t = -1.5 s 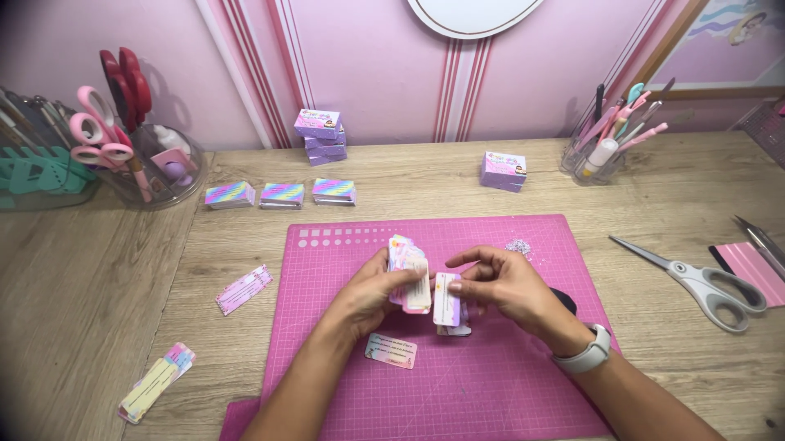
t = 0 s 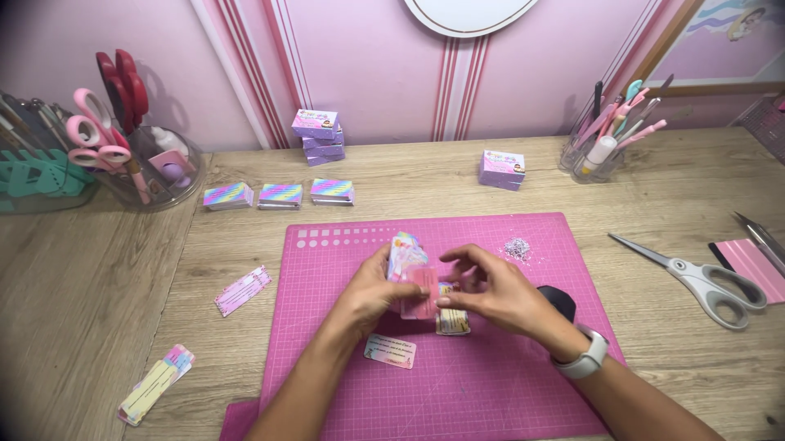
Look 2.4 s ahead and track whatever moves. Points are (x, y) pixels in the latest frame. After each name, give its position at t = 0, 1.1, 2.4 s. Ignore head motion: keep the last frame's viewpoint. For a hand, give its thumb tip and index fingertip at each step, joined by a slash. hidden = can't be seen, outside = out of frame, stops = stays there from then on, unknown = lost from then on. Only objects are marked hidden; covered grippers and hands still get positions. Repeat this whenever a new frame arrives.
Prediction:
pink card: (420, 293) (451, 307) hidden
cream card with text: hidden (424, 291) (450, 318)
left hand: (423, 301)/(411, 255) (425, 295)/(408, 254) (435, 282)/(419, 256)
right hand: (440, 305)/(441, 259) (445, 307)/(442, 267) (443, 282)/(436, 264)

